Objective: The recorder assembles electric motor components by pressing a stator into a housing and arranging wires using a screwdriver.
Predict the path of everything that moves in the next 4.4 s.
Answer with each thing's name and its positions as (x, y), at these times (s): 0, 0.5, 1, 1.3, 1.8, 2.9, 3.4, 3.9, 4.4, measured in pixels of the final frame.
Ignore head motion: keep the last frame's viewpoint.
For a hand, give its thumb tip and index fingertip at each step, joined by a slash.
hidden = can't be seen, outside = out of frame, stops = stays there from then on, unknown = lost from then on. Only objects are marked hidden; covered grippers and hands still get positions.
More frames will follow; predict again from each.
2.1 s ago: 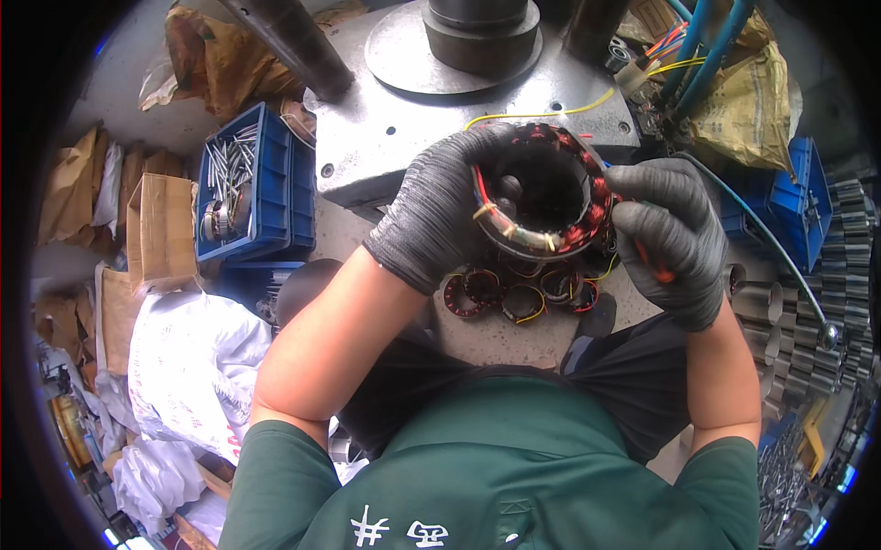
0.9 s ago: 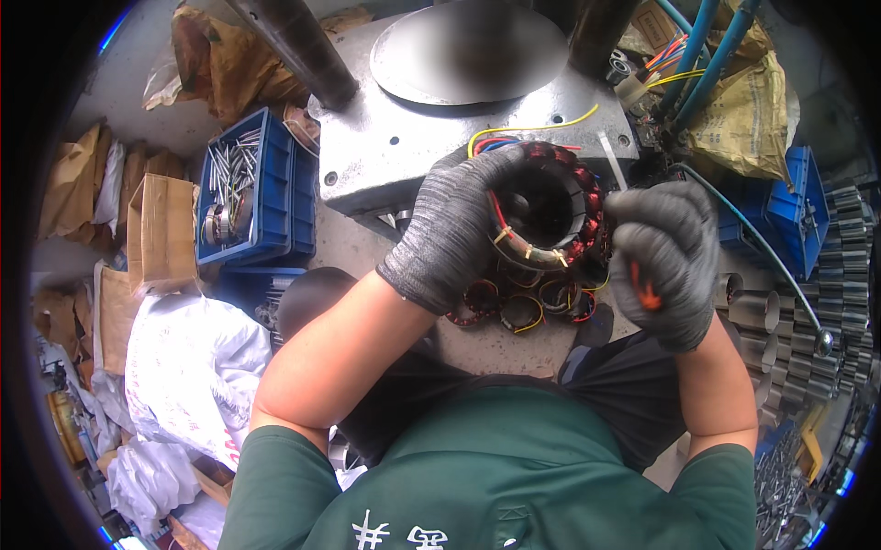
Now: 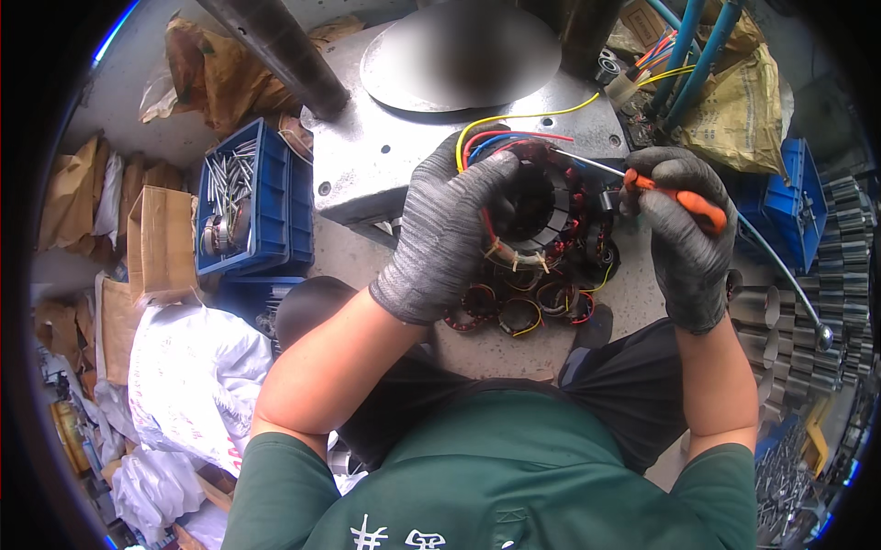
copper-wound stator with colored lead wires: (526, 205) (526, 207) (522, 219) (520, 216) (532, 220) (540, 211) (543, 217) (540, 213) (521, 170)
orange-handled screwdriver: (652, 187) (620, 239) (621, 246) (627, 249) (646, 225) (687, 226) (619, 256) (683, 203) (612, 112)
left hand: (506, 159)/(518, 151) (516, 159)/(528, 149) (520, 167)/(533, 167) (515, 186)/(533, 179) (515, 173)/(529, 174) (488, 136)/(507, 113) (494, 138)/(515, 123) (493, 136)/(514, 125) (453, 110)/(480, 98)
right hand: (648, 206)/(657, 178) (610, 235)/(619, 221) (611, 257)/(617, 243) (622, 249)/(625, 243) (633, 239)/(647, 211) (664, 244)/(697, 212) (605, 256)/(616, 241) (694, 234)/(712, 183) (605, 119)/(603, 91)

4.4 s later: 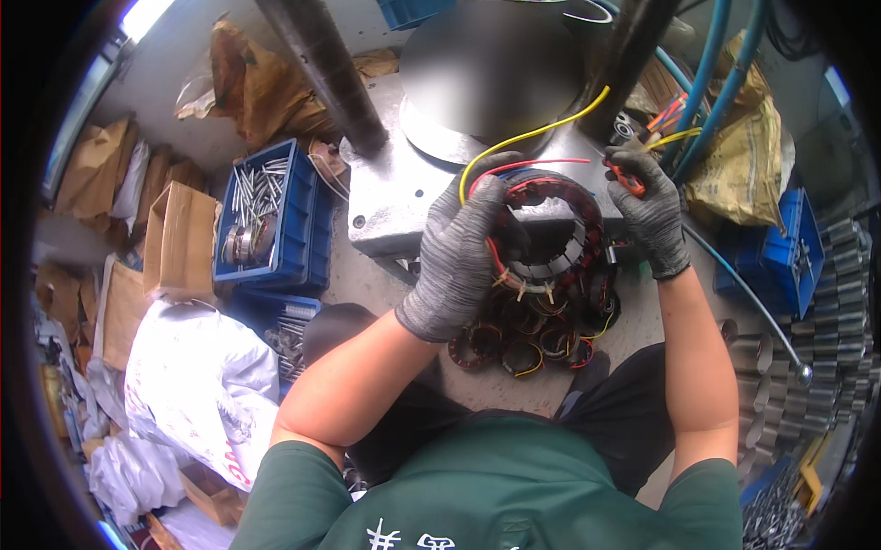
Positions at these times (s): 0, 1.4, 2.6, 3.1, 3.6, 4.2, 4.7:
copper-wound stator with colored lead wires: (542, 230) (515, 214) (528, 227) (528, 223) (527, 225) stops
orange-handled screwdriver: (622, 176) (632, 248) (634, 238) (630, 255) (626, 257) (630, 237) (645, 240)
left hand: (492, 174)/(513, 162) (473, 166)/(492, 169) (500, 178)/(515, 163) (508, 187)/(514, 170) (508, 187)/(515, 170) (503, 185)/(510, 167) (501, 180)/(512, 166)
right hand: (616, 182)/(617, 157) (624, 282)/(622, 282) (627, 252)/(649, 234) (617, 265)/(638, 251) (614, 263)/(632, 247) (622, 254)/(636, 240) (660, 254)/(671, 227)

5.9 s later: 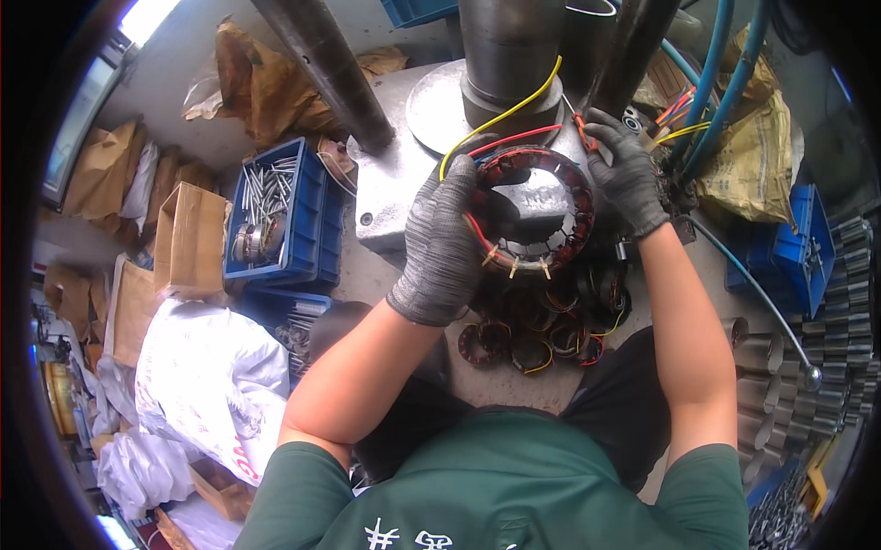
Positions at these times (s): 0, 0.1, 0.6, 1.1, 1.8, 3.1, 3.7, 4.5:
copper-wound stator with colored lead wires: (530, 209) (527, 207) (581, 217) (598, 229) (611, 222) (594, 235) (631, 216) outside
left hand: (458, 159)/(486, 150) (456, 157)/(487, 145) (536, 168)/(529, 135) (561, 240)/(566, 182) (573, 207)/(580, 179) (576, 212)/(567, 153) (598, 284)/(639, 199) outside
right hand: (586, 152)/(582, 133) (587, 149)/(575, 135) (650, 180)/(575, 166) (660, 198)/(606, 185) (664, 190)/(606, 184) (600, 259)/(582, 195) (711, 169)/(619, 159) (653, 205)/(643, 175)

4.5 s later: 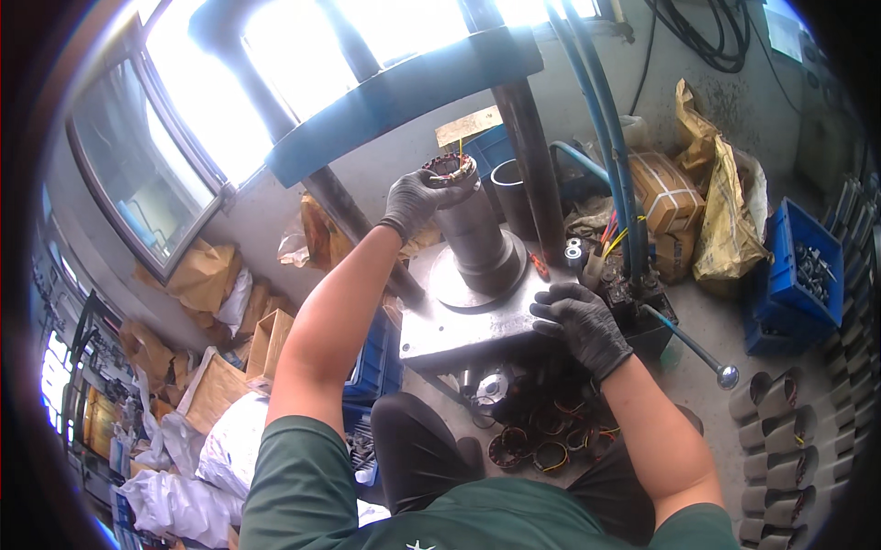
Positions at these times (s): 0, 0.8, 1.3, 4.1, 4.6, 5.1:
cylindrical steel motor housing: hidden hidden hidden (365, 488) (355, 419) (369, 410)
gray wrapping paper: hidden hidden hidden (367, 485) (356, 417) (369, 408)
left hand: (456, 194)/(446, 184) (455, 204)/(444, 189) (463, 201)/(455, 188) (339, 485)/(342, 471) (327, 425)/(327, 420) (334, 419)/(360, 406)
right hand: (556, 305)/(552, 288) (531, 328)/(524, 316) (524, 330)/(540, 331) unknown

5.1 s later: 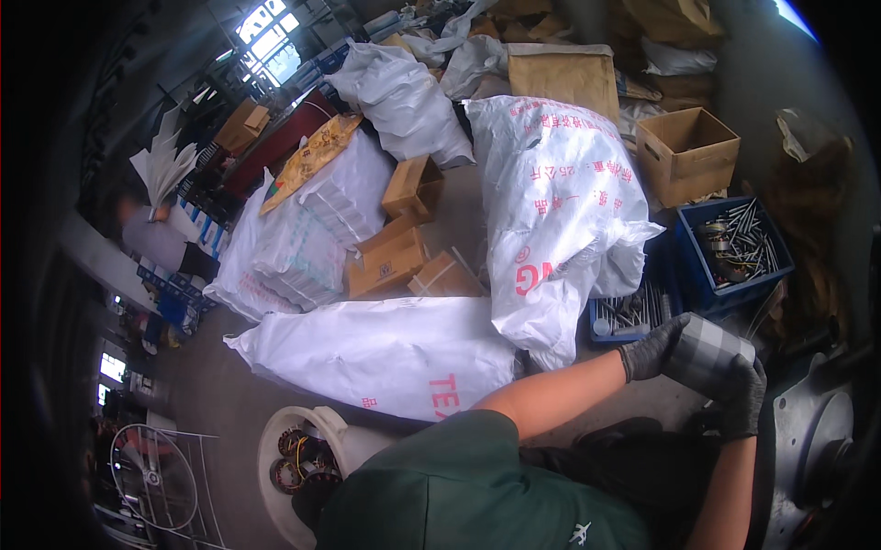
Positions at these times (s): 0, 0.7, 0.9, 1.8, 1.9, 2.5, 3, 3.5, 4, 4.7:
cylindrical steel motor housing: (706, 356) (705, 359) (681, 396) (673, 362) (659, 363) (661, 371) (662, 370) (658, 366) (654, 362) (665, 362)
cylindrical steel motor housing: hidden hidden hidden hidden hidden hidden (535, 385) (671, 335) (694, 367) (630, 381)
gray wrapping paper: (709, 356) (717, 351) (698, 367) (685, 353) (684, 354) (687, 361) (683, 348) (685, 371) (714, 391) (707, 364)
left hand: (686, 311)/(703, 333) (691, 368)/(704, 334) (673, 385)/(683, 370) (667, 382)/(677, 343) (620, 397)/(629, 370) (535, 339)/(525, 316) (535, 369)/(540, 345) (660, 341)/(668, 326) (636, 355)/(638, 337) (607, 386)/(612, 378)
right hand: (742, 357)/(738, 345) (691, 379)/(697, 358) (684, 381)/(693, 364) (683, 353)/(703, 312) (694, 337)/(705, 305) (699, 302)/(694, 308) (683, 329)/(684, 315) (700, 351)/(702, 340) (733, 366)/(743, 344) (681, 366)/(685, 349)

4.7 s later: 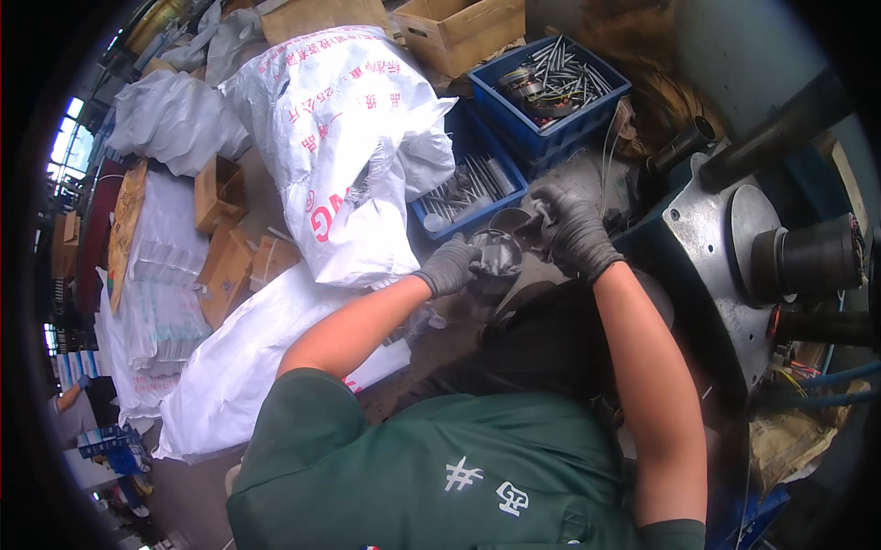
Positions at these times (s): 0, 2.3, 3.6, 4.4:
cylindrical steel motor housing: (493, 260) hidden hidden (609, 180)
cylindrical steel motor housing: hidden hidden (478, 198) (482, 163)
gray wrapping paper: (562, 209) (583, 194) (555, 225) (527, 231)
left hand: (472, 276)/(472, 267) (413, 341)/(407, 339) (475, 224)/(485, 207) (495, 223)/(492, 189)
right hand: (533, 223)/(529, 205) (644, 156)/(638, 152) (583, 177)/(576, 182) (521, 264)/(517, 246)

